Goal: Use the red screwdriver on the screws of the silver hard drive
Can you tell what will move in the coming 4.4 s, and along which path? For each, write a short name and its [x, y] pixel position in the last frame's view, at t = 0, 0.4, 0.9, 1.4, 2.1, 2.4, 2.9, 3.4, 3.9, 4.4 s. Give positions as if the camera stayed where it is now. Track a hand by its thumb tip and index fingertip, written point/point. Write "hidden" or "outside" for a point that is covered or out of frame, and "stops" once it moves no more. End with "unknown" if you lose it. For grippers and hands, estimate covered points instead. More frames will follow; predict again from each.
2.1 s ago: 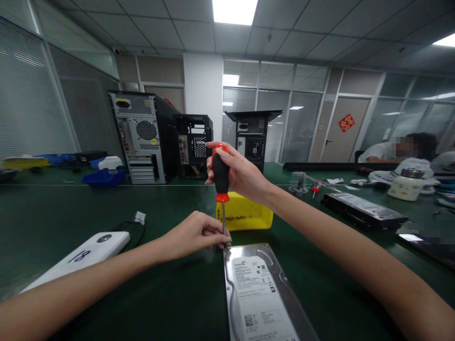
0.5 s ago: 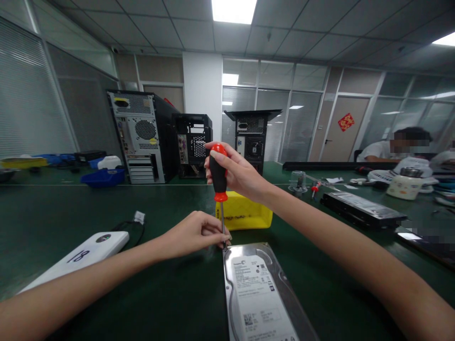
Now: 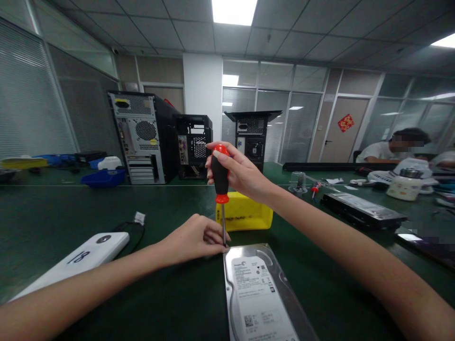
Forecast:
left hand: [231, 253]/[233, 245] [227, 253]/[233, 244] [223, 254]/[235, 239] [230, 252]/[236, 237] [221, 256]/[237, 228] [223, 255]/[236, 226] [224, 254]/[235, 228] [223, 254]/[237, 235] [220, 253]/[237, 239] [223, 250]/[236, 239]
right hand: [217, 155]/[209, 148] [219, 156]/[212, 148] [220, 155]/[212, 147] [216, 156]/[210, 147] [218, 154]/[208, 148] [208, 164]/[208, 153] [214, 162]/[212, 151] [218, 155]/[209, 147] [222, 147]/[208, 146] [214, 160]/[207, 147]

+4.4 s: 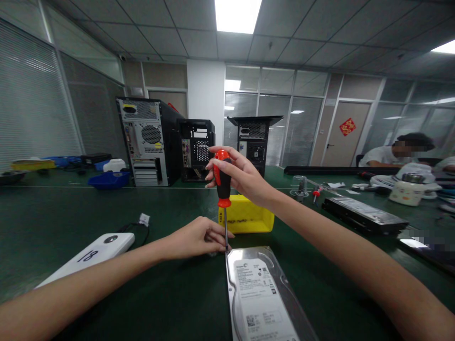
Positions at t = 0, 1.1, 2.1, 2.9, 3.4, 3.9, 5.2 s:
left hand: [225, 251]/[238, 240] [222, 247]/[234, 235] [222, 250]/[231, 242] [222, 247]/[232, 241] [225, 242]/[230, 236] [225, 244]/[232, 238] [225, 254]/[236, 238]
right hand: [219, 165]/[212, 152] [223, 153]/[219, 159] [225, 154]/[223, 160] [227, 156]/[220, 159] [221, 161]/[223, 159] [224, 155]/[222, 168] [222, 158]/[221, 172]

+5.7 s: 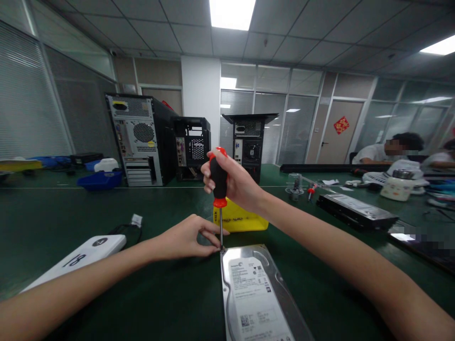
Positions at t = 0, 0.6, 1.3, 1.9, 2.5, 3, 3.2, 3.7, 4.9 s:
left hand: [217, 253]/[231, 238] [219, 252]/[228, 248] [218, 250]/[230, 224] [226, 243]/[232, 238] [228, 243]/[227, 250] [229, 241]/[227, 246] [232, 243]/[229, 246] [231, 250]/[230, 249] [217, 256]/[230, 249]
right hand: [215, 154]/[208, 159] [220, 151]/[205, 153] [221, 151]/[211, 152] [215, 156]/[216, 157] [213, 158]/[217, 155] [215, 160]/[216, 154] [216, 158]/[219, 153] [230, 145]/[214, 152] [212, 159]/[204, 155]

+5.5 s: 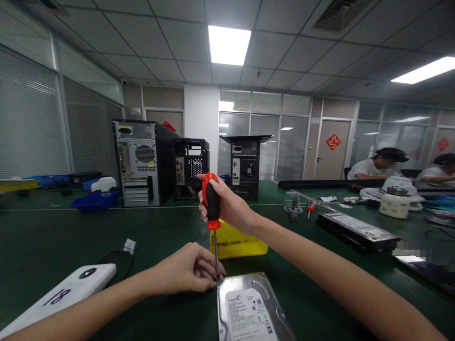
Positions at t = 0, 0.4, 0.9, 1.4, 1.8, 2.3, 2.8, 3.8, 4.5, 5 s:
red and black screwdriver: [213, 214] [217, 214] [216, 211] [219, 211] [222, 211] [219, 213] [215, 214] stops
left hand: [214, 289]/[228, 279] [215, 289]/[227, 281] [227, 284]/[226, 275] [225, 283]/[227, 277] [225, 283]/[227, 275] [224, 281]/[225, 275] [223, 282]/[227, 276] [221, 290]/[228, 277] [208, 304]/[230, 271] [211, 301]/[230, 271]
right hand: [211, 182]/[202, 181] [202, 194]/[210, 181] [213, 179]/[210, 179] [208, 181]/[213, 176] [215, 173]/[216, 178] [208, 177]/[213, 178] [214, 173]/[209, 180] [212, 179]/[204, 178] [209, 184]/[209, 182] [204, 187]/[209, 181]

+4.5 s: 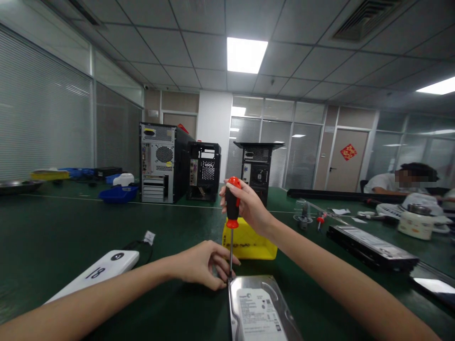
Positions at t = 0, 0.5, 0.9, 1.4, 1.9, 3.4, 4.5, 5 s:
left hand: [222, 295]/[242, 269] [225, 293]/[241, 269] [232, 284]/[240, 267] [237, 278]/[238, 275] [238, 277]/[238, 275] [239, 273]/[241, 271] [236, 303]/[243, 278] [236, 295]/[242, 280]

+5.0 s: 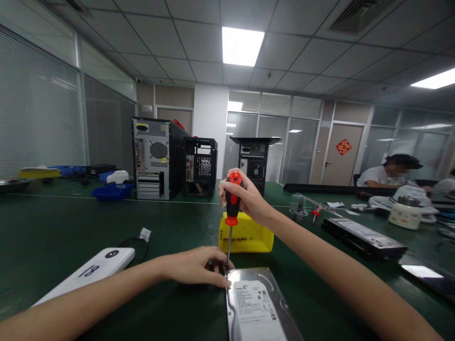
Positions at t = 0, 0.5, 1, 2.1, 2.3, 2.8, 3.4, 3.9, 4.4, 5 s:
left hand: [232, 288]/[238, 273] [224, 311]/[240, 272] [222, 313]/[239, 271] [218, 316]/[238, 273] [221, 311]/[238, 273] stops
right hand: [225, 185]/[229, 180] [238, 173]/[226, 183] [238, 181]/[229, 177] [231, 183]/[231, 176] [234, 179]/[226, 175] [236, 177]/[225, 175] [237, 178]/[226, 176] [227, 187]/[229, 179] [227, 184]/[226, 176] [232, 183]/[235, 175]

